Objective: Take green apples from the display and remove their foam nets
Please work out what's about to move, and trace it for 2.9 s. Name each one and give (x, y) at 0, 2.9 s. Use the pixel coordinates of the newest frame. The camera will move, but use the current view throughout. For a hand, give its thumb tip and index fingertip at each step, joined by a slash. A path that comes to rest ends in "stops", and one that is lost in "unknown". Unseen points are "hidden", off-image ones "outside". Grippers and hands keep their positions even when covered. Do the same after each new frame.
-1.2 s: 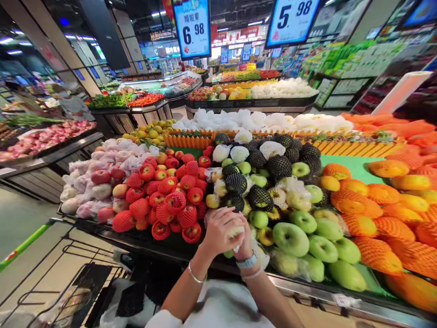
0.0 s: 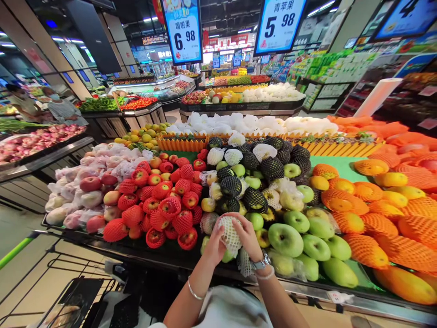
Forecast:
green apple in white foam net: (230, 233) (277, 212)
left hand: (224, 225)/(227, 218) (99, 299)/(99, 304)

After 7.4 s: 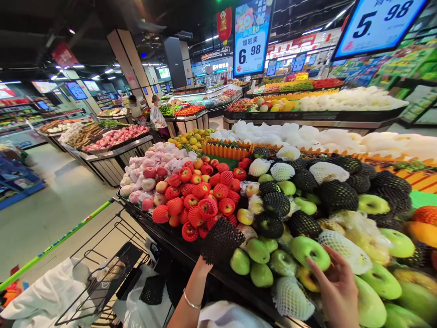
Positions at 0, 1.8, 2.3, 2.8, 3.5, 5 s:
green apple: (310, 253) hidden hidden hidden (280, 262) (268, 254)
black foam net: (221, 241) (259, 261) (270, 266) (273, 260) (279, 263) (268, 254)
right hand: (308, 260)/(322, 247) (284, 267)/(285, 265) (301, 267)/(302, 269) (289, 262)/(290, 248) (279, 270)/(300, 257) (279, 270)/(279, 253)

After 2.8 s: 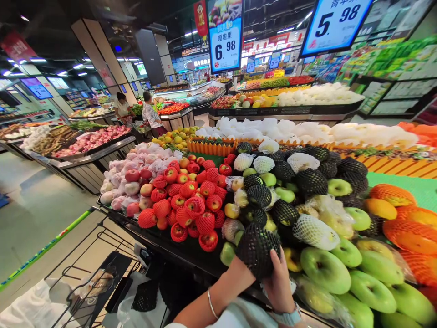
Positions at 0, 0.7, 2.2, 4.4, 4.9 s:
green apple: hidden (264, 251) (253, 245) (245, 254) (250, 259)
black foam net: (258, 250) (263, 252) (253, 245) (245, 254) (250, 259)
left hand: (269, 265)/(278, 257) (244, 237)/(260, 242) (250, 257)/(236, 227) unknown
right hand: (272, 250)/(273, 236) (263, 259)/(281, 243) (264, 258)/(263, 242) (256, 253)/(249, 243) (265, 255)/(253, 239)

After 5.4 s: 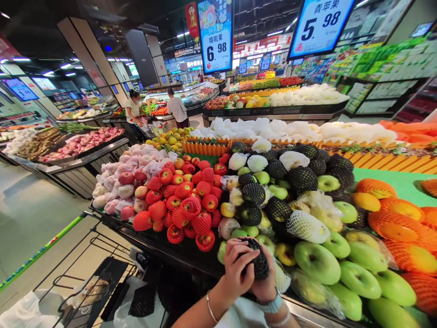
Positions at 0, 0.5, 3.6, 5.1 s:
black foam net: (256, 260) (257, 263) (247, 240) (255, 243)
left hand: (252, 264)/(260, 258) (248, 263)/(260, 260) (234, 228)/(235, 221) (241, 239)/(243, 229)
right hand: (261, 245)/(249, 240) (259, 246)/(251, 242) (270, 236)/(263, 226) (275, 249)/(266, 246)

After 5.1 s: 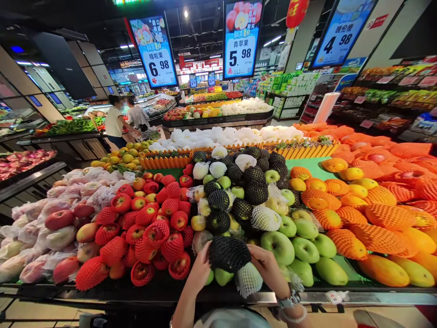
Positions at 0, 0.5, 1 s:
black foam net: (229, 253) (230, 258) (233, 266)
left hand: (216, 254)/(216, 242) (227, 262)/(226, 257) (224, 272)/(227, 261)
right hand: (246, 254)/(238, 253) (244, 264)/(240, 266) (244, 261)/(243, 272)

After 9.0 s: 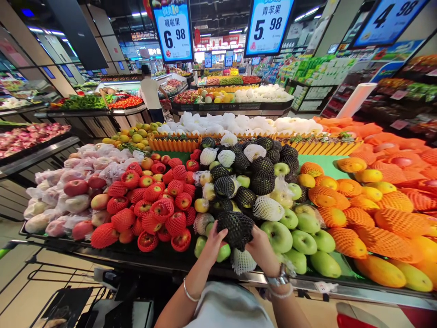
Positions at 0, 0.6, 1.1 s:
left hand: (225, 226)/(224, 218) (221, 222)/(226, 217) (230, 234)/(229, 230)
right hand: (246, 238)/(237, 228) (252, 235)/(240, 222) (236, 240)/(244, 218)

